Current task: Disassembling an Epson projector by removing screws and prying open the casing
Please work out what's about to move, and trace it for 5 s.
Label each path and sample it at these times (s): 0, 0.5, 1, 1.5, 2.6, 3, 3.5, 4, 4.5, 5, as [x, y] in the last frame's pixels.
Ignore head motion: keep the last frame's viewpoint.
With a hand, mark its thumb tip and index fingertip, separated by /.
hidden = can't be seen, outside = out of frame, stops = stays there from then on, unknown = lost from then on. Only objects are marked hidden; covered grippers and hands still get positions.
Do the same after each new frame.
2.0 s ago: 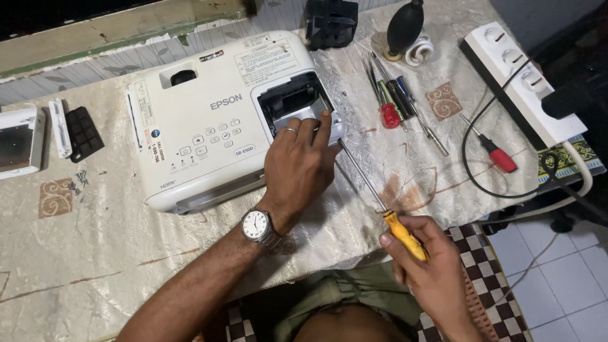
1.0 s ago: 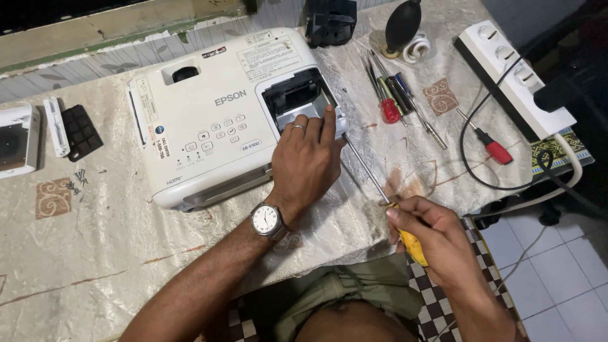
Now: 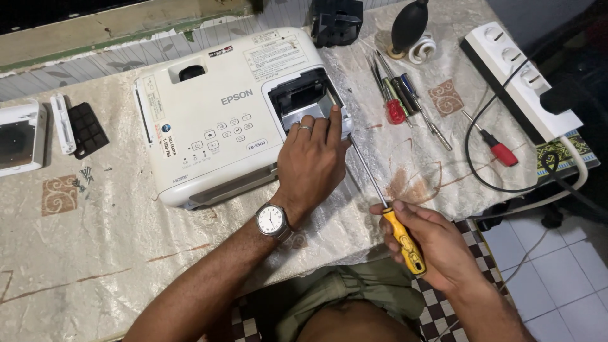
yellow-handled screwdriver: [389, 212] [391, 210] [389, 210] [395, 207] [400, 205] [399, 206] [424, 206] [397, 124] [353, 109] [348, 114]
left hand: [350, 139]/[336, 106] [351, 140]/[336, 106] [353, 143]/[361, 129] [362, 153]/[370, 143] [354, 149]/[380, 122] [352, 136]/[334, 112] [347, 138]/[338, 117] [220, 189]/[204, 170] [75, 182]/[71, 181] [79, 177]/[78, 180]
right hand: [395, 204]/[372, 211] [395, 198]/[384, 200] [375, 190]/[372, 190] [375, 178]/[373, 184] [413, 217]/[388, 214] [400, 217]/[401, 196] [431, 217]/[417, 197] [392, 142]/[382, 131] [346, 143]/[340, 120] [342, 141]/[336, 122]

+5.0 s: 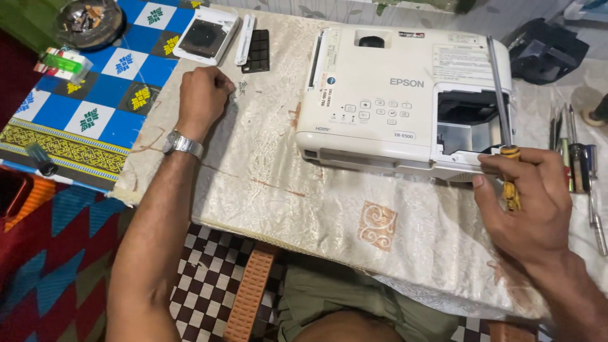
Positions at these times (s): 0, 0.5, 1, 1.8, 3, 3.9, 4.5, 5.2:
yellow-handled screwdriver: [510, 152] [499, 154] [462, 169] [456, 270] [549, 84] [555, 101] [441, 195] [438, 195]
white Epson projector: [405, 101] [405, 101] [405, 101] [405, 101] [410, 72] [425, 77] stops
small metal screw: hidden hidden hidden [381, 164] hidden hidden [407, 96] [402, 106]
left hand: [229, 86]/[227, 89] [225, 87]/[217, 97] [232, 77]/[228, 71] [380, 152]/[388, 154] [307, 29]/[311, 45] [308, 7]/[307, 22] [403, 84]/[401, 90] [401, 93]/[403, 100]
right hand: [483, 174]/[489, 154] [464, 190]/[480, 154] [438, 240]/[453, 170] [444, 291]/[443, 280] [514, 101]/[540, 92] [492, 121]/[554, 87] [441, 213]/[440, 177] [441, 209]/[430, 179]

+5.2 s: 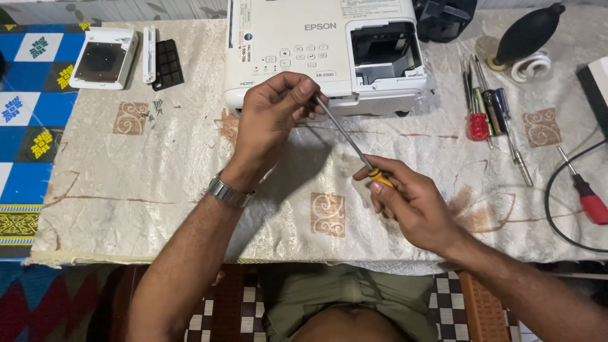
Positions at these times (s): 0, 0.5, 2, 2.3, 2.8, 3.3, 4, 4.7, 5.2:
yellow-handled screwdriver: [373, 172] [382, 191] [372, 185] [364, 186] [365, 186] [362, 184] [363, 184] [360, 184] [371, 182]
small metal screw: [314, 93] [337, 109] [355, 96] stops
left hand: [308, 80]/[315, 86] [336, 103]/[341, 103] [357, 116]/[361, 109] [355, 115]/[362, 109] [355, 114]/[362, 107] [356, 112]/[363, 108] [357, 111]/[361, 105] [361, 109]/[357, 108] [374, 113]/[371, 120]
right hand: [379, 185]/[363, 159] [383, 205]/[371, 175] [375, 202]/[366, 172] [356, 197]/[354, 175] [355, 184]/[353, 175] [354, 181]/[351, 175] [363, 162]/[349, 158] [354, 149]/[351, 151] [357, 142]/[350, 151]

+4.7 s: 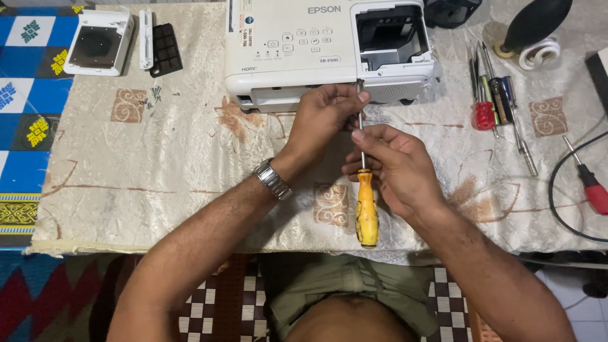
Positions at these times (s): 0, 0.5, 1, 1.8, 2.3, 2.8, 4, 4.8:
yellow-handled screwdriver: [364, 172] [376, 170] [363, 170] [363, 167] [363, 170] [362, 167] [371, 176] [356, 191]
left hand: [366, 95]/[362, 95] [380, 99]/[376, 106] [377, 95]/[368, 103] [365, 94]/[374, 105] [344, 88]/[336, 89] [349, 93]/[372, 58] [268, 97]/[266, 45] [134, 99]/[140, 94]
right hand: [358, 136]/[355, 139] [362, 129]/[355, 138] [353, 152]/[349, 153] [364, 149]/[348, 150] [352, 168]/[345, 164] [355, 162]/[341, 158] [370, 171]/[356, 172] [350, 194]/[338, 187]

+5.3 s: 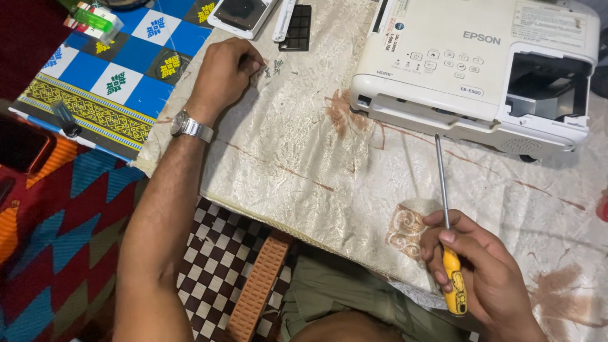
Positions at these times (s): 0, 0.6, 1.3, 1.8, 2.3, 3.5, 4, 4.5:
yellow-handled screwdriver: [447, 233] [423, 227] [430, 235] [439, 232] [439, 231] [397, 198] [374, 188] [372, 181]
small metal screw: [263, 68] [367, 119] [381, 151] [393, 151] [401, 142] [386, 107] hidden hidden
left hand: [253, 64]/[260, 63] [356, 121]/[364, 116] [378, 146]/[378, 144] [389, 150]/[390, 142] [391, 129]/[406, 139] [371, 100]/[378, 68] unknown
right hand: [445, 236]/[427, 225] [412, 230]/[402, 205] [414, 239]/[405, 210] [416, 235]/[411, 209] [418, 233]/[411, 203] [388, 200]/[384, 179] [363, 192]/[364, 173] [361, 185]/[365, 167]

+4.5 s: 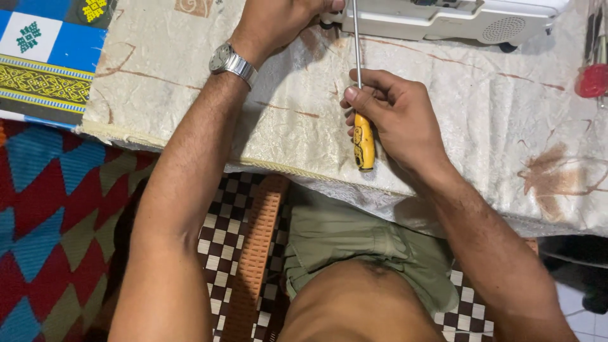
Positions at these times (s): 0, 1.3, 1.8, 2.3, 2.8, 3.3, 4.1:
yellow-handled screwdriver: [359, 90] [347, 85] [343, 88] [338, 86] [340, 86] [334, 89] [330, 92]
right hand: [348, 94]/[348, 78] [348, 43]/[342, 43] [352, 21]/[334, 26] [349, 6]/[345, 18] [341, 3]/[339, 9] [338, 6]/[335, 6] [344, 2]/[332, 7]

